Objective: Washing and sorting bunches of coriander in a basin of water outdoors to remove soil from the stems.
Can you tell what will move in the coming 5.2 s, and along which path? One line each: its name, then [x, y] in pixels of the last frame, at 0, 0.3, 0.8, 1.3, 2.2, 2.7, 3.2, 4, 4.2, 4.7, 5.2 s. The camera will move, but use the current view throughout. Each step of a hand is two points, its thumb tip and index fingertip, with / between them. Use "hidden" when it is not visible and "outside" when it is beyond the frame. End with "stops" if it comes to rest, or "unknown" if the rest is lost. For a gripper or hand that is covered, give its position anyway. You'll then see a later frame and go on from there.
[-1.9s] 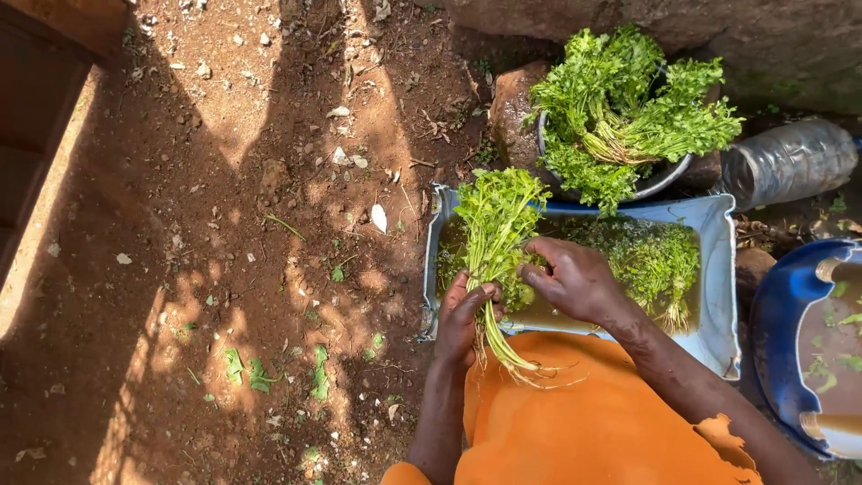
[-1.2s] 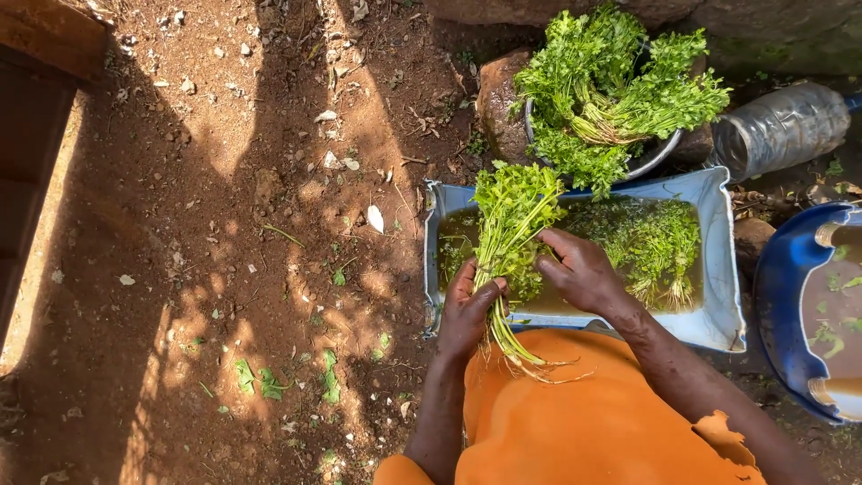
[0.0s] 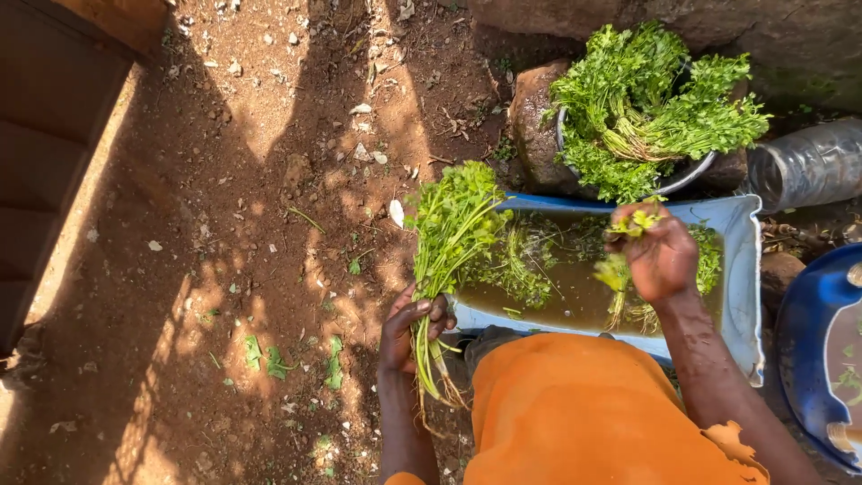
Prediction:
coriander bunch with roots: [444, 252] [451, 256] [451, 251] [468, 248] [476, 265] [384, 284] [391, 272] [436, 200] [465, 194] [476, 196] [487, 205]
handful of yellowish coriander sprigs: [630, 229] [569, 231] [532, 260] [530, 276] [621, 245] [606, 221] [577, 245] [548, 234] [544, 220] [537, 223] [542, 207]
left hand: [425, 306]/[435, 276] [427, 316]/[438, 281] [445, 306]/[437, 273] [448, 295]/[440, 267] [452, 317]/[445, 282] [393, 313]/[354, 268] [356, 306]/[373, 249] [409, 148]/[390, 124] [449, 145]/[420, 119] [458, 167]/[403, 167] [494, 200]/[482, 191]
right hand: [650, 227]/[641, 218] [570, 249]/[557, 225] [524, 282]/[529, 273] [518, 283]/[516, 273] [636, 212]/[631, 224] [628, 201]/[619, 210] [559, 235]/[554, 238] [511, 248]/[505, 229] [506, 226]/[505, 208] [516, 230]/[512, 217] [500, 224]/[507, 211]

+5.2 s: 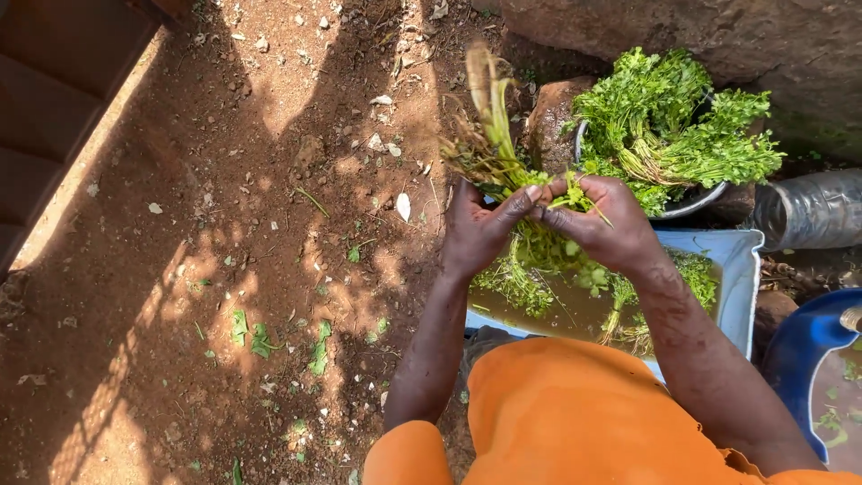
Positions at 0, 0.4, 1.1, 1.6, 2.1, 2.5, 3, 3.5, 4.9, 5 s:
coriander bunch with roots: [519, 189] [523, 197] [520, 214] [519, 216] [505, 218] [449, 215] [451, 181] [463, 185] [497, 202] [486, 209]
handful of yellowish coriander sprigs: [572, 198] [588, 207] [600, 212] [566, 229] [604, 226] [708, 235] [543, 229] [569, 243] [571, 278] [571, 260]
left hand: [529, 183]/[513, 177] [520, 197]/[482, 182] [528, 217]/[488, 185] [530, 215]/[488, 178] [508, 191]/[487, 172] [405, 167]/[381, 166] [426, 140]/[390, 142] [456, 153]/[409, 135] [503, 173]/[490, 165] [487, 177]/[473, 169]
right hand: [529, 209]/[536, 199] [567, 218]/[565, 223] [578, 210]/[568, 210] [529, 238]/[528, 233] [583, 227]/[580, 220] [736, 209]/[735, 202] [514, 233]/[518, 219] [548, 257]/[541, 260] [560, 300]/[552, 301] [546, 283]/[544, 282]

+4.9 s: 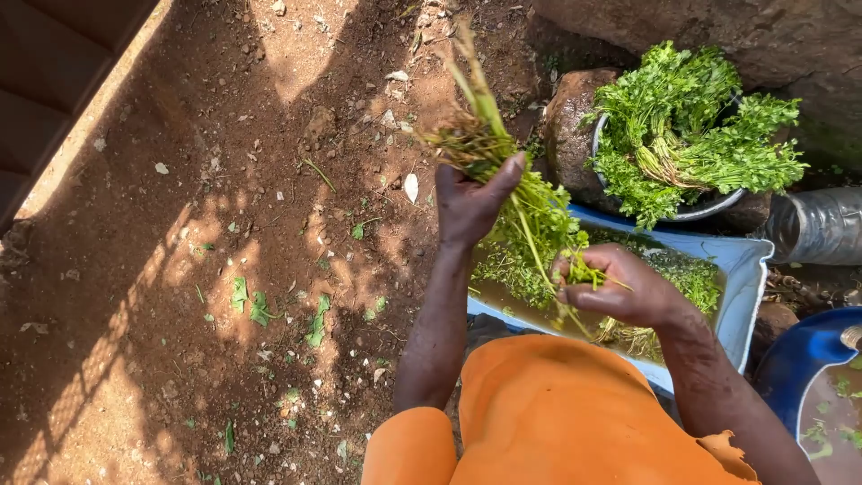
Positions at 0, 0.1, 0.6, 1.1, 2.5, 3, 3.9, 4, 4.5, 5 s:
coriander bunch with roots: [515, 189] [502, 195] [484, 185] [515, 189] [477, 165] [470, 175] [451, 169] [453, 167] [474, 182] [486, 207]
handful of yellowish coriander sprigs: [582, 272] [583, 254] [537, 199] [563, 198] [572, 189] [617, 193] [519, 232] [527, 224] [545, 183] [585, 204]
left hand: [524, 159]/[511, 149] [507, 161]/[493, 153] [516, 169]/[493, 159] [540, 170]/[517, 155] [475, 113]/[423, 84] [477, 129]/[455, 127] [447, 90]/[372, 71] [449, 99]/[346, 81] [498, 113]/[386, 84] [499, 157]/[473, 105]
right hand: [568, 294]/[560, 294] [555, 276]/[553, 274] [503, 203]/[537, 211] [555, 220]/[546, 212] [533, 208]/[531, 209] [640, 183]/[650, 175] [483, 244]/[489, 232] [489, 225]/[498, 212] [505, 183]/[511, 177] [560, 177]/[560, 178]

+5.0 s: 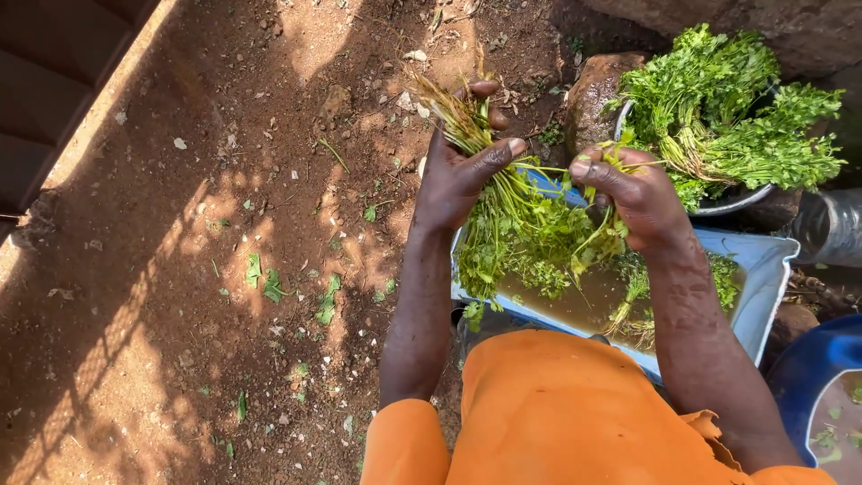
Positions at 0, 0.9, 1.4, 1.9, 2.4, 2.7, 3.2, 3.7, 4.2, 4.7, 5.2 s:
coriander bunch with roots: [501, 195] [511, 193] [482, 197] [496, 195] [474, 184] [474, 177] [489, 183] [477, 180] [479, 183] [467, 172] [471, 175]
handful of yellowish coriander sprigs: [603, 195] [629, 179] [611, 197] [613, 188] [664, 227] [605, 219] [619, 197] [602, 217] [583, 191] [648, 240] [556, 247]
left hand: [517, 144]/[492, 88] [519, 152]/[499, 101] [497, 151]/[479, 100] [513, 160]/[507, 101] [445, 108]/[425, 82] [450, 102]/[424, 78] [473, 116]/[439, 80] [447, 116]/[403, 89] [460, 121]/[425, 90] [425, 109]/[422, 109] [423, 102]/[408, 79]
right hand: [580, 166]/[579, 167] [601, 182]/[594, 174] [581, 205]/[576, 205] [583, 197]/[580, 198] [673, 209]/[668, 200] [567, 214]/[567, 204] [589, 188]/[587, 196] [569, 210]/[575, 199] [566, 194]/[563, 198] [660, 225]/[660, 210] [524, 258]/[518, 242]

